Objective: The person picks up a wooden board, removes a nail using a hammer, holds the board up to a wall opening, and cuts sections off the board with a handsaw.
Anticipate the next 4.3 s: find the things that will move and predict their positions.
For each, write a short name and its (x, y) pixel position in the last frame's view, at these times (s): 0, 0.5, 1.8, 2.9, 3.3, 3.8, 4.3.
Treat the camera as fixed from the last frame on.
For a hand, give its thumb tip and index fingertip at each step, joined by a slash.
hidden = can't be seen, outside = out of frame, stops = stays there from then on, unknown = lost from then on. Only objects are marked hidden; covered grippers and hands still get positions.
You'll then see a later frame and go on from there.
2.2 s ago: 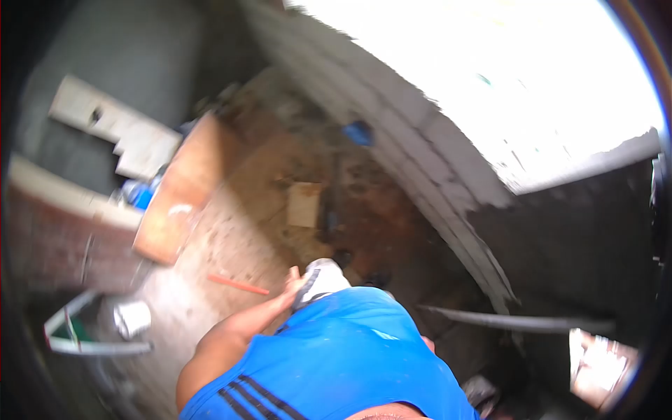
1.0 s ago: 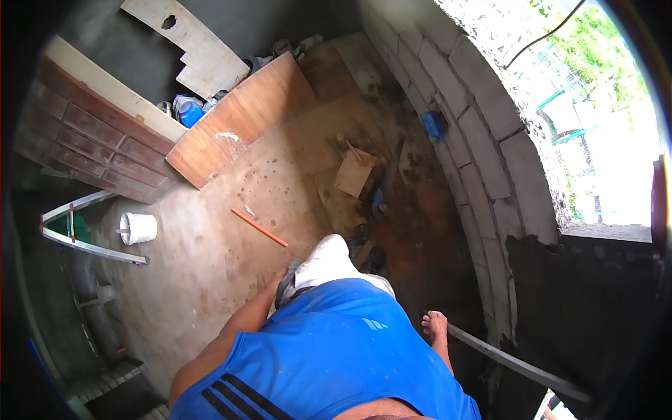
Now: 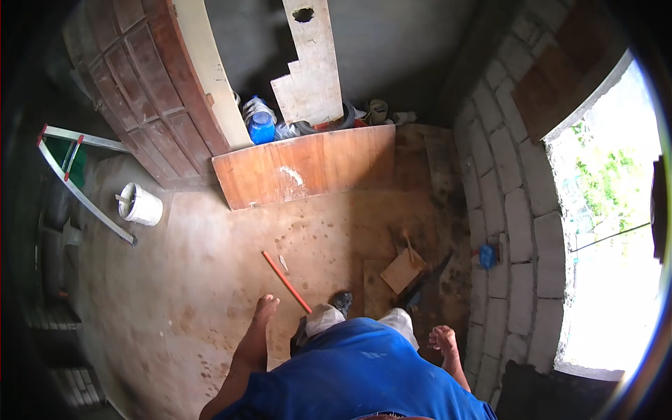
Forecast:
pale plywood board with a hole: (309, 47) (309, 47) (303, 29) (295, 39) (292, 39) (298, 28) (277, 32)
thin metal nail: hidden hidden (316, 39) (328, 58) (330, 61) (372, 98) (412, 141)
left hand: (279, 298)/(276, 299) (302, 234)/(300, 236) (318, 23)/(306, 22) (337, 40)/(327, 43) (334, 41)/(324, 43) (339, 31)/(327, 33) (316, 31)/(312, 33)
right hand: (435, 326)/(434, 330) (421, 308)/(422, 315) (428, 213)/(425, 214) (329, 59)/(327, 64) (332, 63)/(334, 69) (341, 78)/(341, 82) (411, 135)/(422, 147)

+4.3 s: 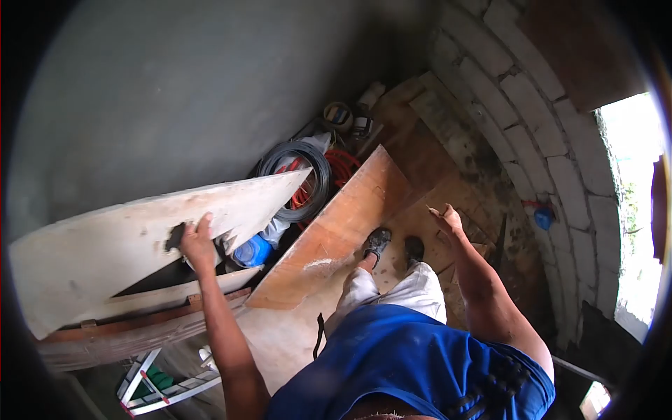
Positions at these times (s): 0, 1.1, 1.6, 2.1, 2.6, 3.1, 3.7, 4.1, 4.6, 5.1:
pale plywood board with a hole: (173, 229) (372, 325) (429, 306) (429, 410) (384, 407) (385, 392) outside (459, 344) (493, 389) (470, 418)
long steel nail: hidden hidden (289, 275) (341, 340) (372, 373) (390, 391) hidden hidden hidden (492, 405)
left hand: (206, 215)/(205, 216) (95, 405)/(75, 356) (163, 404)/(144, 377) (407, 377)/(407, 379) (355, 399)/(363, 390) outside/(375, 404) (369, 410)/(378, 391) (397, 352)/(404, 326) outside/(549, 403) (540, 416)/(548, 413)
right hand: (429, 207)/(446, 202) (448, 265)/(438, 252) (497, 219)/(497, 204) (410, 356)/(413, 354) (425, 380)/(402, 360) outside/(413, 414) (425, 418)/(411, 405) (423, 399)/(419, 396) (383, 404)/(378, 402) (385, 386)/(388, 380)

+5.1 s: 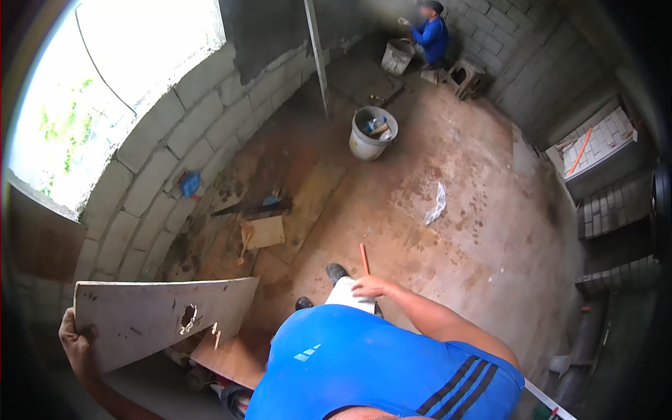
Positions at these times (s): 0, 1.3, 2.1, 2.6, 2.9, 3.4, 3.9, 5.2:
pale plywood board with a hole: (178, 312) (216, 352) (229, 373) (209, 345) (180, 300) (155, 293) hidden (162, 307)
black-handled claw hammer: (266, 213) (266, 213) (280, 191) (250, 199) (224, 167) (254, 106) hidden (202, 235)
long steel nail: (135, 331) (128, 388) (122, 400) (121, 364) (124, 342) (133, 297) hidden (136, 297)
right hand: (355, 293)/(354, 288) (290, 210)/(292, 207) (282, 209)/(283, 208) (260, 214)/(258, 214) (227, 183)/(228, 180) (244, 121)/(250, 117) unknown

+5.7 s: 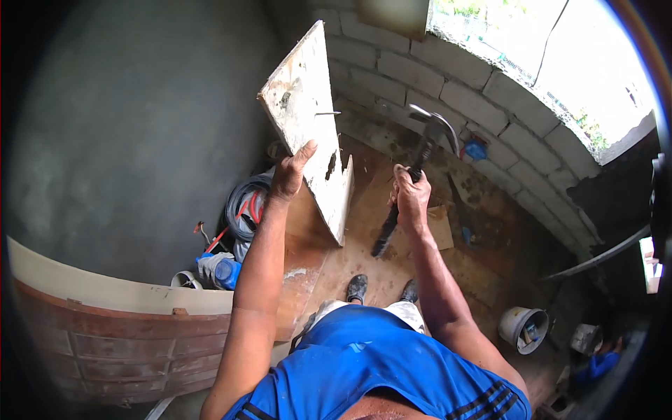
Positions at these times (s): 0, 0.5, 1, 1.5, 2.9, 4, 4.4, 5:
pale plywood board with a hole: (318, 142) (330, 140) (333, 134) (344, 135) (400, 194) (430, 212) (452, 204) (472, 222)
black-handled claw hammer: (415, 171) (382, 178) (370, 164) (421, 188) (481, 235) (476, 234) (491, 239) (523, 261)
long steel nail: (328, 113) (339, 118) (293, 115) hidden (420, 178) (456, 202) (470, 212) (499, 244)
left hand: (314, 140)/(319, 135) (326, 141)/(331, 132) (337, 136)/(340, 132) (289, 130)/(289, 122) (384, 187)/(385, 165) (425, 192)/(420, 175) (441, 191)/(430, 170) (458, 193)/(440, 181)
right hand: (392, 163)/(395, 170) (365, 173)/(367, 178) (358, 167)/(363, 170) (394, 184)/(401, 187) (479, 240)/(486, 234) (453, 226)/(459, 231) (472, 237)/(474, 232) (503, 267)/(504, 261)

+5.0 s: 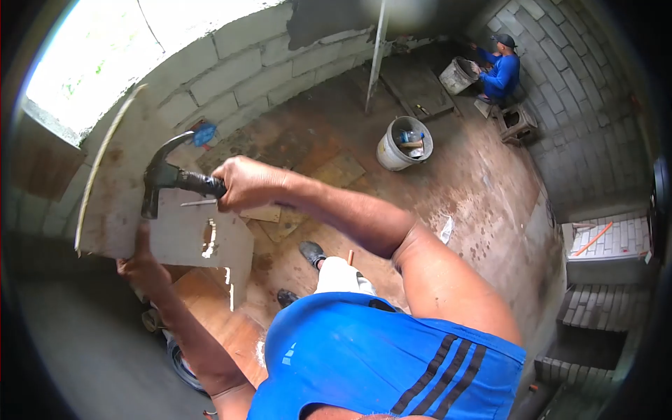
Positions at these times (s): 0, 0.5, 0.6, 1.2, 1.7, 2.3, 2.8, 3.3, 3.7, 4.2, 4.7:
pale plywood board with a hole: (184, 215) (164, 233) (164, 226) (166, 246) (139, 304) (137, 330) (122, 152) (150, 75) (159, 93) (168, 92) (165, 46)
black-handled claw hammer: (210, 186) (339, 220) (347, 231) (293, 215) (264, 242) (240, 215) (240, 234) (241, 253) stops
left hand: (137, 234)/(138, 237) (127, 263)/(120, 267) (128, 258)/(123, 262) (158, 273)/(157, 277) (93, 346)/(92, 348) (109, 375)/(108, 369) (61, 169)/(62, 172) (167, 207)/(127, 159) (209, 177)/(190, 157) (204, 166)/(201, 165) (185, 130)/(168, 123)
right hand: (226, 203)/(225, 196) (326, 210)/(330, 213) (331, 219)/(334, 220) (264, 188)/(271, 190) (247, 225)/(248, 226) (217, 222)/(226, 214) (198, 159)/(194, 155) (251, 64)/(256, 80) (230, 64)/(235, 77) (204, 66)/(208, 75) (208, 28)/(208, 42)

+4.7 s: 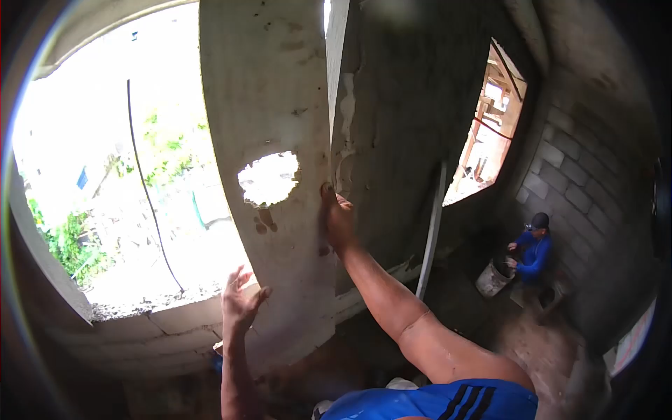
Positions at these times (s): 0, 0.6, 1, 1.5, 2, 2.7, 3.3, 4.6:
pale plywood board with a hole: (275, 178) (276, 141) (301, 119) (311, 109) (298, 150) (260, 214) (308, 247) (423, 384)
left hand: (265, 286)/(246, 267) (263, 204)/(260, 190) (295, 173)/(286, 163) (299, 140)/(290, 135) (297, 124)/(277, 119) (266, 142)/(259, 130) (242, 170)/(231, 158) (376, 398)/(375, 398)
right hand: (327, 184)/(320, 200) (365, 210)/(359, 219) (371, 251)/(368, 260) (371, 264)/(366, 266) (327, 268)/(324, 270) (325, 262)/(321, 263) (350, 280)/(344, 281) (489, 342)/(488, 345)

